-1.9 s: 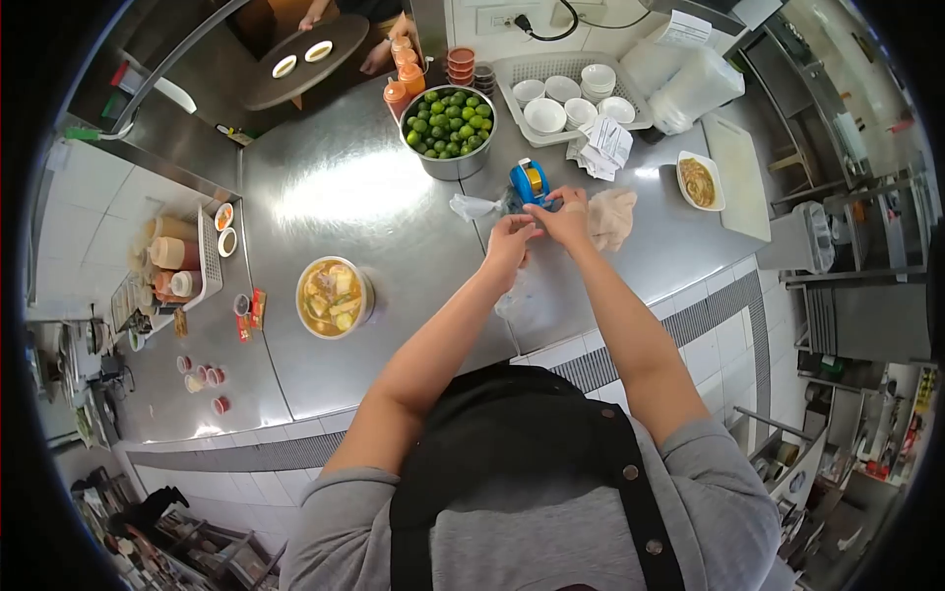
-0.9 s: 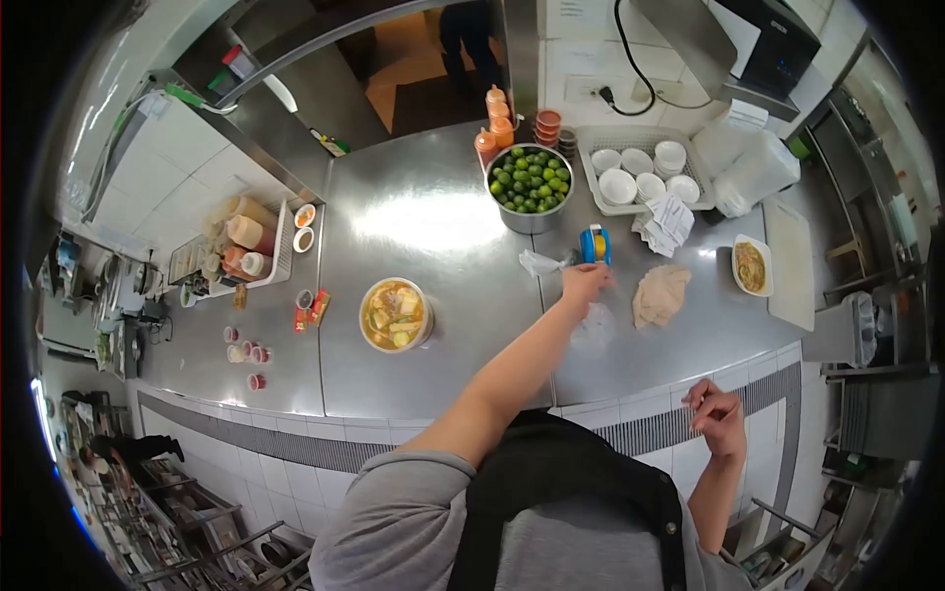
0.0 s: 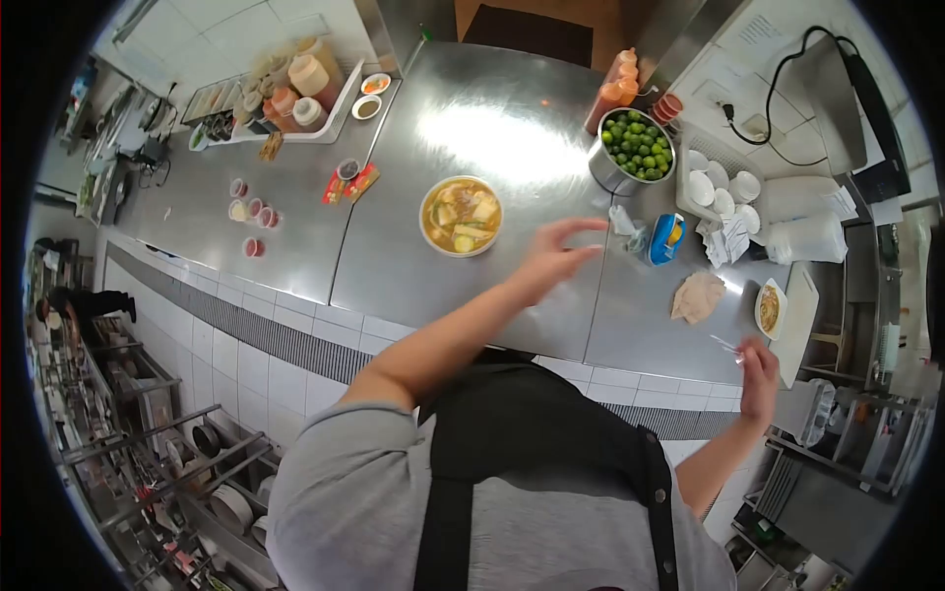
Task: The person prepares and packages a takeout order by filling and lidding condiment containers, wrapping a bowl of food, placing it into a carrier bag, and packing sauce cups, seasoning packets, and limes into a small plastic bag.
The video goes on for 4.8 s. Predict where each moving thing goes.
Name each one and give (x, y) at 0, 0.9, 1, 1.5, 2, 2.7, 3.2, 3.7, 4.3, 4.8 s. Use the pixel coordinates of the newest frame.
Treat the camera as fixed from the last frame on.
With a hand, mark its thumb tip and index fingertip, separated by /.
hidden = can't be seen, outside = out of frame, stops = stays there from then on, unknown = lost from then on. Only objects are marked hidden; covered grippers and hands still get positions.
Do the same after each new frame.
round lidded container of soup: (461, 216) (468, 219) (468, 218) (467, 210) (518, 249) (552, 263) stops
large clear plastic wrapping bag: hidden hidden hidden hidden hidden hidden hidden hidden (655, 217) (580, 238)
small crumpled plastic bag: (555, 295) (434, 278) (435, 280) (440, 291) (472, 311) hidden hidden hidden (595, 334) (421, 233)
strip of clear tape: (725, 344) (507, 234) (503, 232) (480, 217) (530, 250) hidden hidden hidden hidden hidden
left hand: (599, 254)/(604, 227) (428, 208)/(407, 196) (424, 211)/(403, 196) (431, 209)/(448, 217) (499, 231)/(500, 239) (366, 216)/(377, 223) unknown
right hand: (747, 348)/(742, 358) (514, 234)/(527, 238) (514, 219)/(527, 223) (486, 213)/(502, 216) (540, 252)/(552, 253) (842, 185)/(841, 175) unknown

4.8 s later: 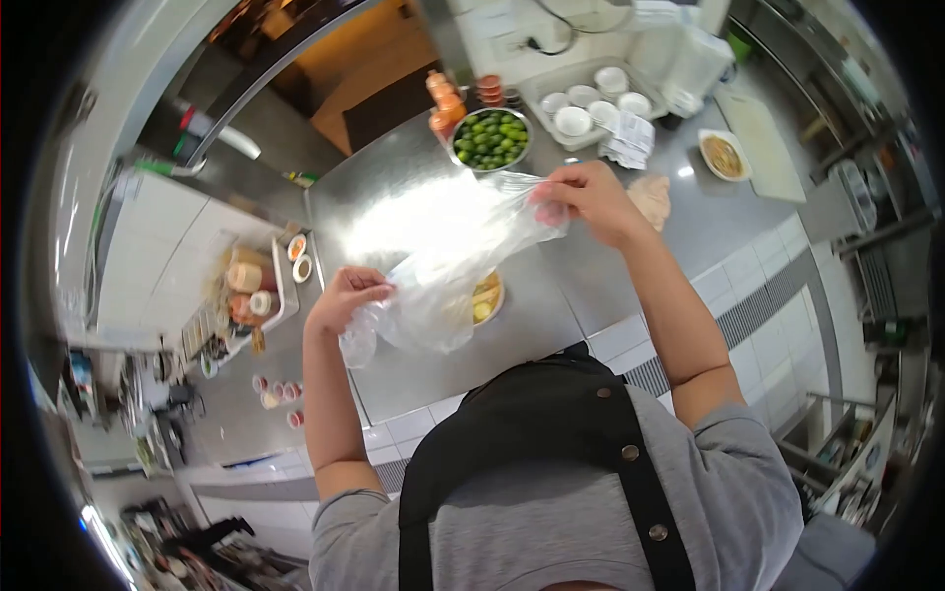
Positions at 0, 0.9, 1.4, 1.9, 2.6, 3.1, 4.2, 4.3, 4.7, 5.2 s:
round lidded container of soup: (484, 297) (460, 291) (455, 293) (455, 329) (454, 285) (449, 281) (334, 298) stops
large clear plastic wrapping bag: (455, 263) (412, 291) (364, 267) (425, 265) (438, 276) (454, 272) (412, 266) (411, 274) (416, 265) (448, 259)
small crumpled plastic bag: (359, 340) (332, 349) (282, 328) (360, 284) (436, 346) (418, 322) (362, 334) (366, 332) (355, 351) (395, 296)
left hand: (389, 294)/(392, 288) (375, 309)/(372, 291) (332, 290)/(325, 252) (425, 290)/(452, 256) (506, 327)/(507, 288) (500, 302)/(474, 269) (391, 272)/(386, 275) (383, 265)/(385, 266) (379, 296)/(365, 272) (462, 270)/(454, 249)
right hand: (538, 190)/(539, 201) (500, 287)/(509, 283) (499, 294)/(506, 287) (511, 309)/(506, 264) (508, 287)/(518, 267) (511, 283)/(519, 265) (453, 229)/(458, 238) (429, 236)/(431, 244) (451, 242)/(441, 223) (467, 291)/(446, 238)

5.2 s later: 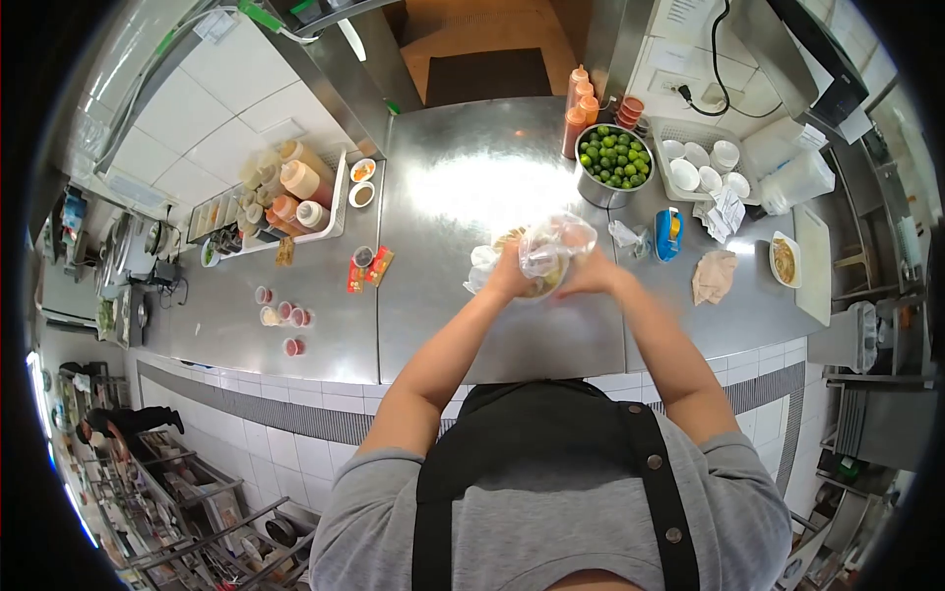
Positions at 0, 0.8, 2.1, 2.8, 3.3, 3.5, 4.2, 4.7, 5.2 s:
large clear plastic wrapping bag: (543, 253) (544, 277) (551, 273) (555, 274) (558, 275) (558, 281) (545, 279) (553, 292) (560, 285)
small crumpled plastic bag: (483, 267) (448, 314) (434, 303) stops
left hand: (554, 269)/(553, 245) (452, 285)/(434, 281) (566, 290)/(567, 270) (567, 284)/(571, 273) (569, 293)/(571, 278) (566, 300)/(562, 291) (591, 298)/(595, 289) (581, 283)/(567, 279) (566, 295)/(567, 288)
right hand: (550, 290)/(547, 231) (536, 293)/(525, 273) (575, 291)/(571, 270) (578, 288)/(580, 287) (584, 291)/(586, 291) (590, 298)/(602, 301) (559, 264)/(569, 258) (577, 307)/(578, 293) (582, 295)/(583, 292)

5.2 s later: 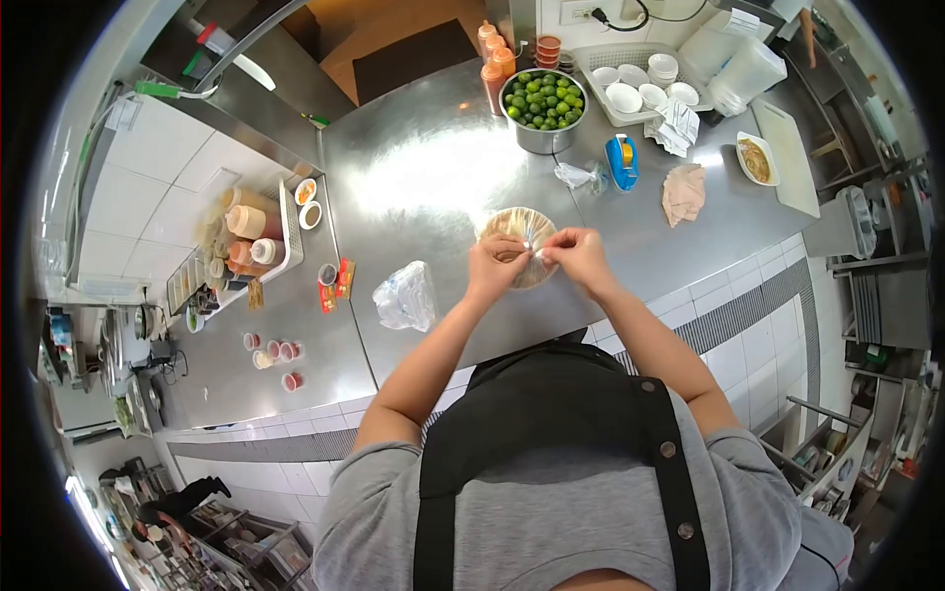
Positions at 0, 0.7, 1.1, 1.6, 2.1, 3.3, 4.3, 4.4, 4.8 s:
white plastic bin of red bags: hidden hidden hidden hidden hidden hidden hidden (632, 273) (653, 294)
left hand: (527, 254)/(527, 246) (519, 256)/(518, 248) (516, 254)/(511, 250) (525, 259)/(521, 251) (517, 258)/(513, 255) (676, 290)/(687, 254) stops
right hand: (544, 250)/(544, 246) (527, 253)/(522, 243) (524, 253)/(526, 235) (533, 249)/(539, 229) (522, 270)/(525, 255) (632, 337)/(630, 346) (633, 271)/(614, 267) (640, 290)/(620, 286) (654, 303)/(657, 304)

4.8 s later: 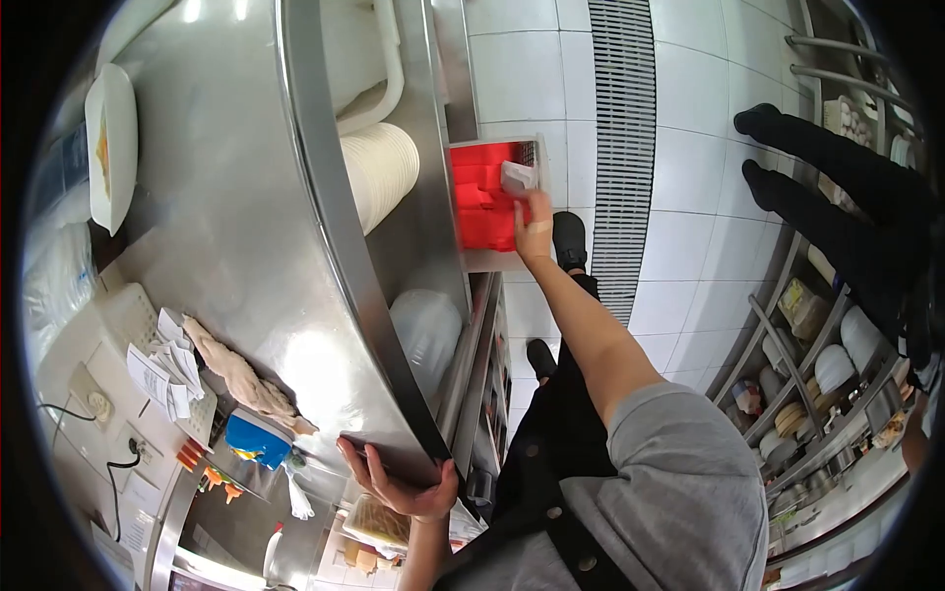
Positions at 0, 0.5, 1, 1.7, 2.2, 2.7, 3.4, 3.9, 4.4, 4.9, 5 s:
red carrier bag: hidden (486, 207) (487, 206) (510, 284) (501, 479) (464, 512) (463, 511) (461, 511) (452, 522) outside outside
wrapped napkin and cutlery packet: hidden hidden hidden hidden hidden hidden hidden hidden (491, 431) outside outside
right hand: (517, 202)/(521, 193) (475, 201)/(480, 192) (482, 188)/(483, 185) (506, 243)/(525, 217) (478, 396)/(486, 408) (441, 296)/(443, 290) (434, 295)/(434, 291) (434, 302)/(432, 297) (538, 350)/(540, 330) (381, 550)/(379, 537) (366, 550)/(363, 538)

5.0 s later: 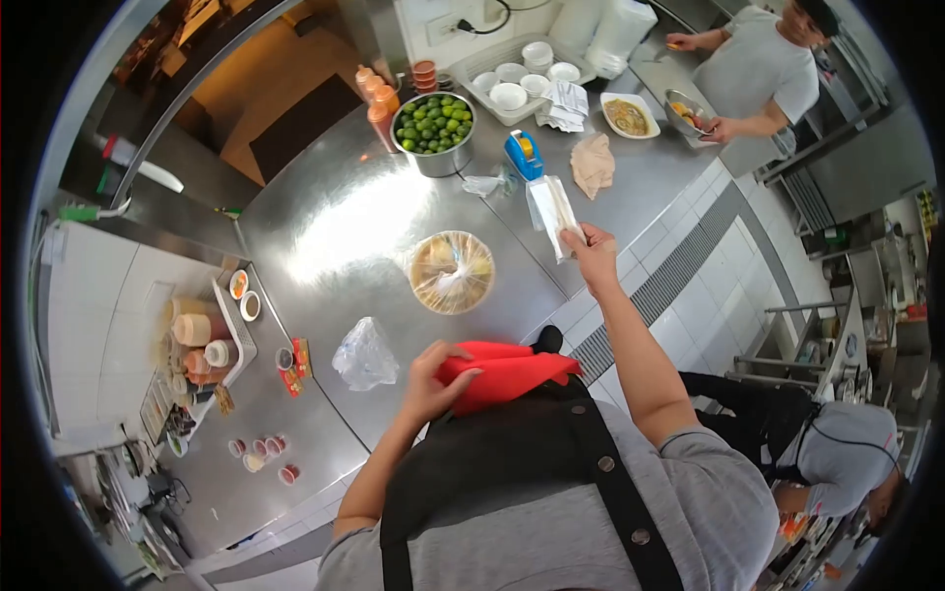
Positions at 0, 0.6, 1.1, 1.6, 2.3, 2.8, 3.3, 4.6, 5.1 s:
round lidded container of soup: (450, 272) (450, 272) (450, 272) (450, 272) (450, 272) (450, 272) (450, 272) (489, 249) (441, 279)
large clear plastic wrapping bag: (450, 270) (450, 270) (450, 270) (450, 270) (450, 270) (450, 270) (450, 270) (486, 243) (439, 274)
red carrier bag: (502, 374) (394, 310) (421, 277) (417, 237) (408, 275) (412, 291) (399, 280) (423, 290) (454, 308)
wrapped napkin and cutlery packet: (554, 214) (522, 208) (486, 201) stops
left hand: (475, 369)/(465, 356) (374, 335)/(358, 323) (418, 337)/(403, 327) (419, 297)/(390, 285) (342, 301)/(351, 301) (326, 308)/(301, 288) (359, 326)/(341, 307) (422, 333)/(374, 292) (444, 336)/(411, 290)
right hand: (563, 233)/(561, 231) (445, 247)/(426, 200) (444, 223)/(427, 239) (413, 259)/(416, 258) (473, 284)/(441, 195) (450, 257)/(420, 248) (450, 226)/(437, 210) (481, 240)/(472, 226) (440, 267)/(436, 258)

